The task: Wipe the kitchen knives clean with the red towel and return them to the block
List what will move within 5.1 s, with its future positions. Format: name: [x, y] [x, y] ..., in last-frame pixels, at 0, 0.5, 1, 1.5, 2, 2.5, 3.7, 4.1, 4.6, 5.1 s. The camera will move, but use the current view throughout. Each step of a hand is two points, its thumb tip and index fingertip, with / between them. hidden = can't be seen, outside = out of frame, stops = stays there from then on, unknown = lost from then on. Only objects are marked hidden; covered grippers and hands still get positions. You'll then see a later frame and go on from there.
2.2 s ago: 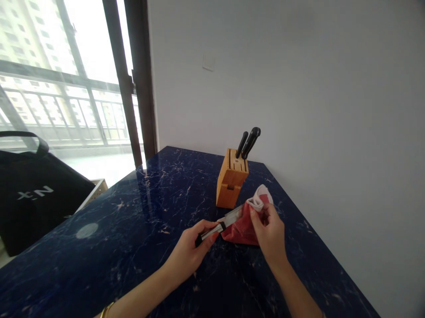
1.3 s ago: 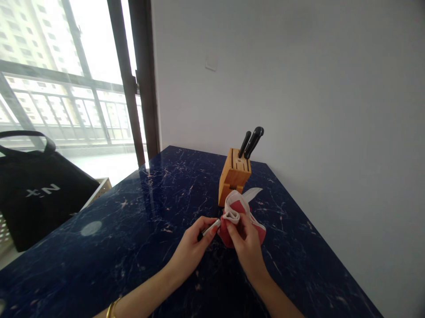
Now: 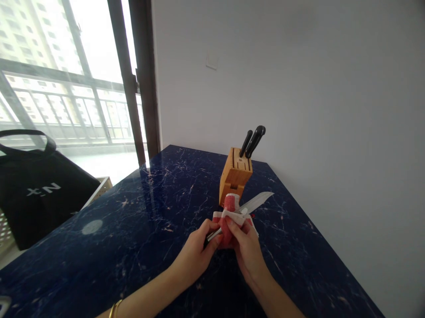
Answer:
steel-handled kitchen knife: [239, 213] [238, 210] [240, 211] [239, 211] [235, 205] [230, 206] [235, 214] [235, 215] [231, 209] [228, 212]
red towel with white trim: [230, 222] [231, 222] [231, 226] [229, 222] [231, 228] [233, 222] [243, 225] [243, 225] [237, 227] [272, 216]
left hand: [222, 236]/[224, 234] [220, 232]/[222, 233] [222, 236]/[223, 235] [223, 237]/[225, 234] [218, 228]/[219, 226] [212, 223]/[219, 215] [212, 229]/[221, 218] [214, 229]/[222, 221] [210, 223]/[218, 214] [209, 222]/[214, 214]
right hand: [231, 219]/[227, 213] [230, 220]/[226, 213] [232, 220]/[228, 215] [231, 221]/[227, 212] [235, 216]/[231, 209] [243, 213]/[237, 206] [254, 207]/[252, 202] [259, 205]/[258, 200] [248, 208]/[246, 203] [301, 199]/[303, 194]

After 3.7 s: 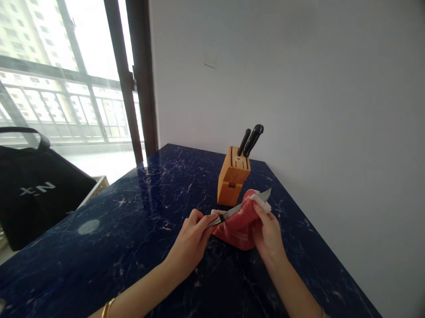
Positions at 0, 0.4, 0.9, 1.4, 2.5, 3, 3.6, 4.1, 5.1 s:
red towel with white trim: [240, 223] [241, 223] [235, 225] [269, 214] [247, 218] [244, 218] [238, 222] [251, 224] [241, 239]
left hand: [210, 228]/[219, 217] [212, 228]/[220, 219] [208, 222]/[216, 212] [207, 220]/[212, 213] [212, 228]/[217, 222] [210, 226]/[215, 218] [209, 225]/[214, 218] [209, 226]/[216, 219] [218, 233]/[217, 233]
right hand: [251, 205]/[249, 200] [257, 203]/[256, 198] [246, 207]/[244, 201] [298, 197]/[300, 192] [232, 221]/[229, 215] [230, 221]/[227, 216] [238, 213]/[238, 205] [259, 203]/[261, 204] [235, 222]/[232, 220]

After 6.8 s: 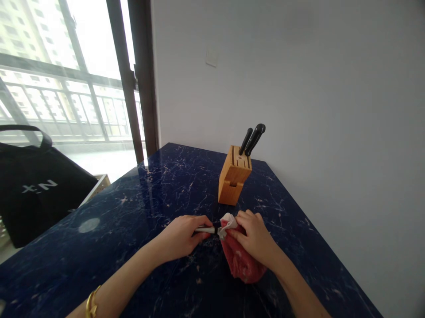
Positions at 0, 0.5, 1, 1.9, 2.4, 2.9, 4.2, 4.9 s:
steel-handled kitchen knife: [223, 231] [224, 231] [224, 219] [223, 224] [221, 224] stops
left hand: [207, 234]/[214, 232] [207, 233]/[215, 230] [208, 221]/[217, 216] [206, 225]/[214, 219] stops
right hand: [227, 229]/[232, 233] [227, 231]/[231, 234] [225, 217]/[229, 219] [224, 221]/[230, 223] [219, 226]/[225, 225] [219, 225]/[225, 225] [224, 222]/[227, 224] [220, 222]/[224, 223]

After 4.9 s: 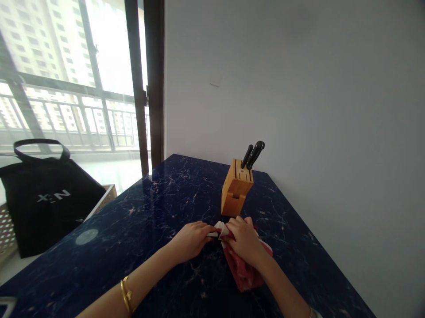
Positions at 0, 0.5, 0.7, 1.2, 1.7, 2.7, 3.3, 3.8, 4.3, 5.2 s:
steel-handled kitchen knife: [223, 236] [223, 227] [224, 228] [224, 229] [226, 226] [222, 215] [223, 215] [222, 217] [220, 220] [219, 221]
red towel with white trim: [243, 264] [242, 249] [242, 250] [241, 251] [241, 249] stops
left hand: [212, 238]/[218, 233] [214, 229]/[221, 223] [213, 230]/[220, 224] [213, 230]/[219, 225] [212, 228]/[218, 222] [211, 218]/[216, 213] [211, 219]/[216, 214] [211, 220]/[217, 215] [212, 223]/[217, 218] [212, 224]/[217, 219]
right hand: [224, 234]/[228, 236] [227, 223]/[228, 227] [227, 224]/[227, 227] [226, 225]/[227, 228] [230, 221]/[231, 223] [225, 212]/[225, 215] [225, 214]/[228, 216] [225, 216]/[227, 217] [224, 216]/[226, 218] [222, 221]/[225, 220]

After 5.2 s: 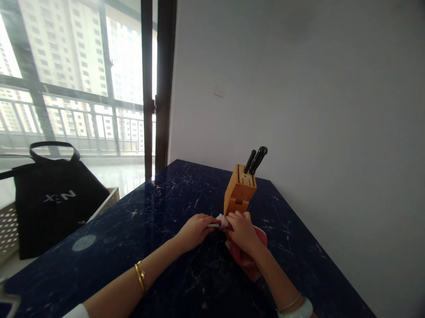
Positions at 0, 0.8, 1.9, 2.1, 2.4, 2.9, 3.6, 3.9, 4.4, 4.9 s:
steel-handled kitchen knife: [222, 226] [222, 227] [222, 224] [221, 226] [215, 223] [190, 214] [215, 207] [214, 209] [218, 211] [206, 222]
red towel with white trim: [244, 254] [244, 254] [244, 253] [243, 253] [241, 244] [239, 243] [232, 243] [230, 243] [234, 246] [236, 252]
left hand: [214, 229]/[220, 224] [215, 229]/[220, 224] [212, 228]/[218, 224] [211, 228]/[217, 223] [199, 223]/[205, 220] [177, 219]/[176, 219] [215, 227]/[212, 220] [222, 239]/[215, 227] [212, 228]/[212, 230] [203, 210]/[199, 228]
right hand: [225, 226]/[228, 226] [225, 226]/[228, 227] [224, 223]/[229, 226] [223, 224]/[227, 227] [229, 211]/[231, 214] [232, 209]/[232, 211] [224, 213]/[217, 217] [216, 220]/[214, 222] [219, 220]/[220, 222] [213, 235]/[214, 232]

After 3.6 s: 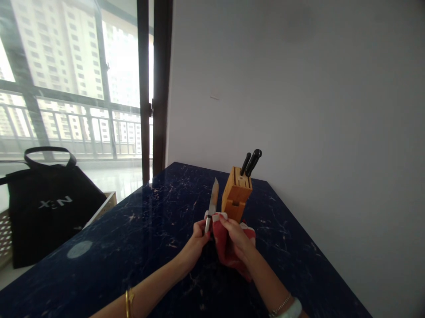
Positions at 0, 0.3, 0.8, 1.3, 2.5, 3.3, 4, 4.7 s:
steel-handled kitchen knife: [212, 209] [211, 212] [215, 213] [204, 225] [198, 222] [198, 223] [203, 225] [203, 230]
red towel with white trim: [228, 245] [227, 244] [230, 247] [233, 253] [239, 249] [242, 244] [239, 255] [246, 238]
left hand: [212, 230]/[209, 222] [219, 240]/[212, 229] [209, 230]/[209, 232] [200, 213]/[196, 230] [193, 215]/[191, 229] [194, 214]/[190, 228] [203, 226]/[206, 216] [206, 232]/[201, 236]
right hand: [221, 215]/[214, 219] [213, 222]/[211, 225] [216, 222]/[217, 224] [210, 237]/[211, 235] [213, 237]/[221, 234] [211, 235]/[218, 233] [219, 240]/[223, 241] [208, 241]/[214, 237]

